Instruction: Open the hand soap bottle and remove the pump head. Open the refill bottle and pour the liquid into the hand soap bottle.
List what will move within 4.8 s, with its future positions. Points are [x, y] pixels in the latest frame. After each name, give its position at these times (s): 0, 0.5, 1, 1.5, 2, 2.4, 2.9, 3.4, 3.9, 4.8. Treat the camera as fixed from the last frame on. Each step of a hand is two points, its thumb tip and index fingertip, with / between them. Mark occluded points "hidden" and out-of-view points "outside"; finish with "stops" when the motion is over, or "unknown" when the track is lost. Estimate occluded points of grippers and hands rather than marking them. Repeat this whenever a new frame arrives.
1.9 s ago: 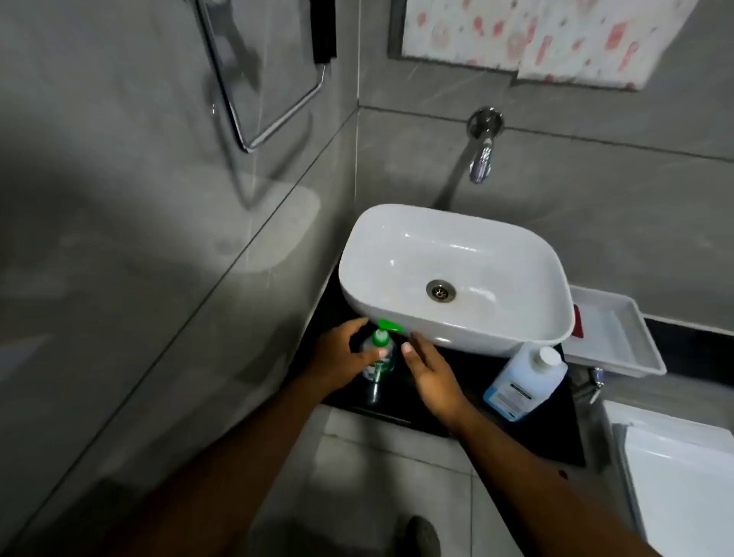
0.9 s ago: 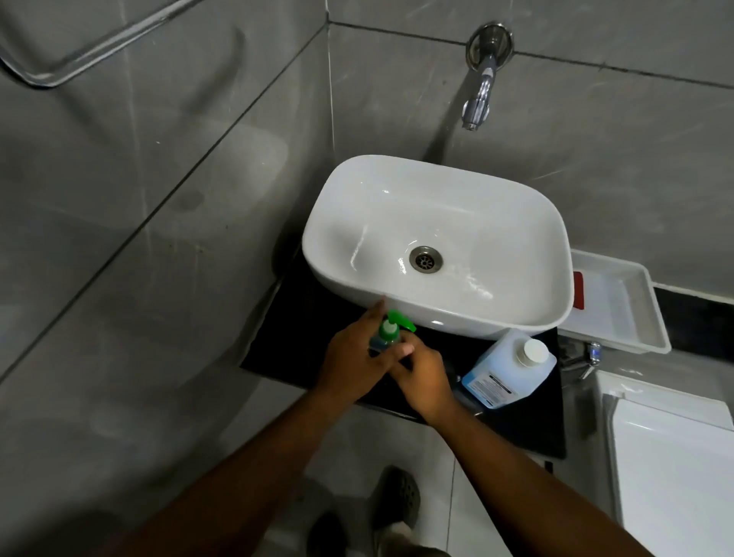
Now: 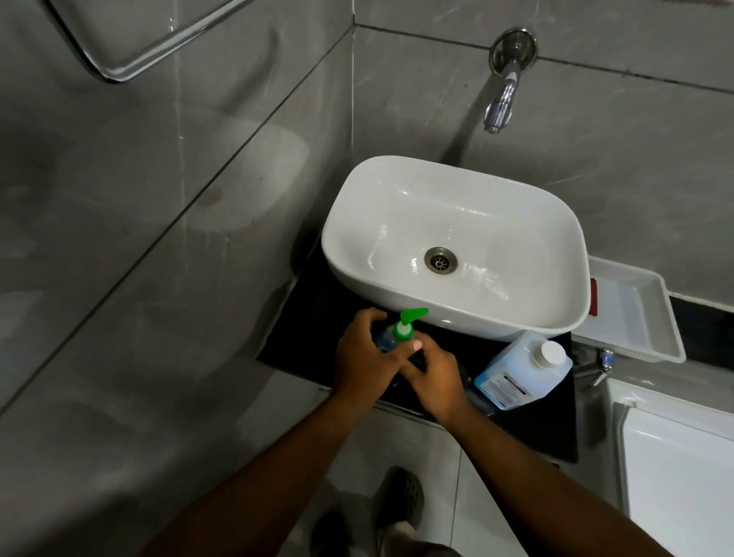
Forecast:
small clear hand soap bottle: [393, 346] [396, 350] [398, 349] [397, 349] [406, 354] [413, 358] stops
green pump head with tube: [406, 324] [402, 331] [392, 275] [386, 265] [333, 265] [316, 307] [320, 315] [318, 330] stops
left hand: [417, 343]/[389, 314] [411, 344]/[397, 316] [406, 288]/[400, 282] [399, 270]/[392, 278] [347, 266]/[350, 281] [328, 310]/[328, 317] [334, 315]/[327, 325] [345, 342]/[333, 349] [469, 363]/[468, 345] [577, 379]/[540, 351]
right hand: [396, 360]/[399, 333] [393, 359]/[399, 337] [390, 361]/[399, 333] [390, 361]/[399, 334] [398, 367]/[408, 342] [405, 373]/[415, 345] [405, 377]/[416, 345] [429, 393]/[449, 371] [520, 394]/[576, 370] [516, 388]/[552, 354]

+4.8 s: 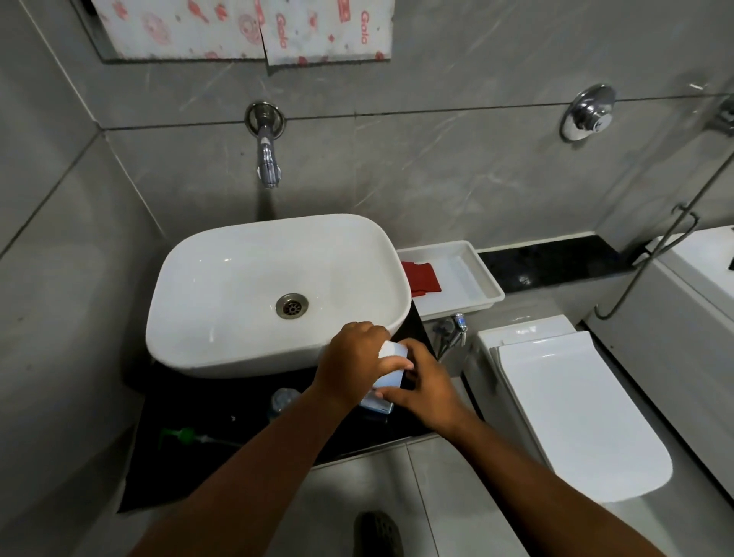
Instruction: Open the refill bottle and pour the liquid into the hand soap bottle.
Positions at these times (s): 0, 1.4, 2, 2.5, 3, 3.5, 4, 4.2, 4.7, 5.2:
translucent rectangular refill bottle: [387, 373] [403, 377] [434, 374] [431, 374] [364, 399] [335, 397] [334, 388] [333, 383] stops
small white screw cap: hidden [400, 347] [388, 379] [390, 374] hidden hidden hidden hidden hidden hidden
left hand: [409, 359]/[378, 350] [408, 355]/[401, 327] [393, 387]/[390, 365] [379, 401]/[370, 374] [296, 443]/[277, 438] [297, 412]/[282, 381] stops
right hand: [375, 390]/[393, 346] [389, 397]/[405, 351] [431, 397]/[448, 351] [421, 399]/[438, 351] [349, 415]/[367, 357] [322, 431]/[316, 371] [327, 420]/[316, 353] [330, 411]/[314, 348] [331, 406]/[309, 348] [326, 406]/[306, 348]

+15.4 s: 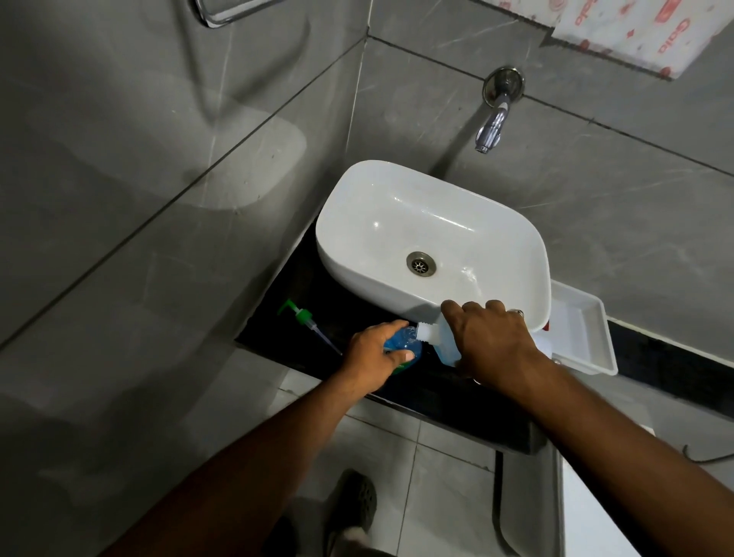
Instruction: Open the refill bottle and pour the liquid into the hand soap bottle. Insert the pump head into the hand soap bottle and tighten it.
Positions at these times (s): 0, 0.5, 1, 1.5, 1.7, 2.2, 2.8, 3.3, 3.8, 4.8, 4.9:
green pump head with tube: [303, 315] [303, 315] [303, 315] [300, 314] [301, 311] [397, 251] [419, 319] [421, 328] [413, 333] stops
translucent rectangular refill bottle: [454, 341] [494, 376] [498, 378] stops
left hand: [411, 353]/[404, 318] [408, 353]/[406, 322] [408, 354]/[404, 318] [318, 314]/[287, 325] [319, 310]/[298, 320] [410, 259]/[397, 252] [421, 336]/[422, 321] [435, 350]/[412, 317] [413, 347]/[410, 321] [414, 347]/[413, 322] [418, 350]/[414, 313]
right hand: [456, 357]/[450, 305] [482, 382]/[516, 343] [497, 380]/[569, 346] [387, 368]/[415, 325] [394, 362]/[404, 332] [396, 361]/[404, 331] [397, 359]/[404, 332] [400, 357]/[405, 329] [396, 359]/[402, 331] [399, 360]/[403, 335] [401, 360]/[403, 340]

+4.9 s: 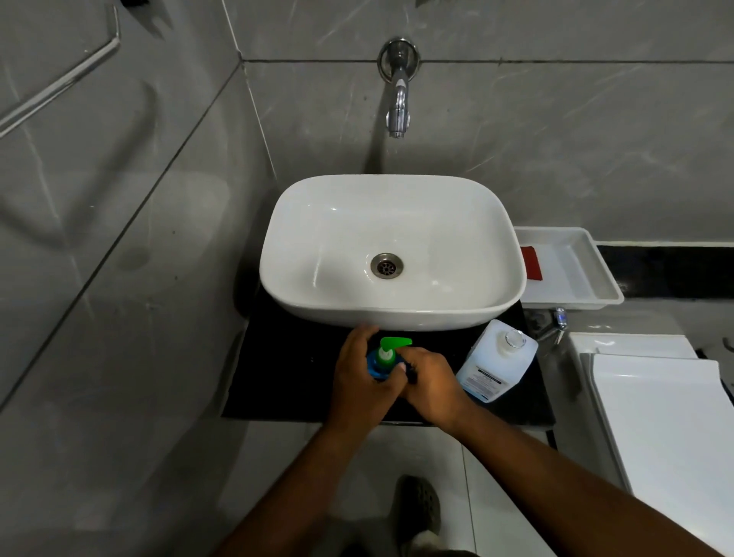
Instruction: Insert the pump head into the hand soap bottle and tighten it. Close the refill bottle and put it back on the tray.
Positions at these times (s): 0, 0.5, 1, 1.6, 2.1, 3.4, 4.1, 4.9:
small clear hand soap bottle: [384, 366] [381, 365] [389, 371] [385, 375] [384, 375] [247, 374] stops
green pump head with tube: [388, 351] [389, 353] [389, 352] [387, 361] [385, 361] [229, 356] [224, 360] [224, 360]
translucent rectangular refill bottle: [497, 362] [497, 362] [497, 362] [497, 362] [497, 362] [497, 362] [497, 362] [445, 358]
left hand: [397, 368]/[381, 329] [400, 364]/[384, 339] [390, 359]/[385, 352] [402, 369]/[397, 349] [397, 371]/[395, 356] [226, 407]/[229, 376] [417, 399]/[405, 353] [470, 383]/[447, 326]
right hand: [387, 380]/[384, 358] [384, 382]/[381, 351] [385, 383]/[381, 356] [394, 358]/[374, 343] [394, 356]/[383, 344] [255, 380]/[252, 359] [451, 425]/[457, 404] [502, 376]/[502, 345]

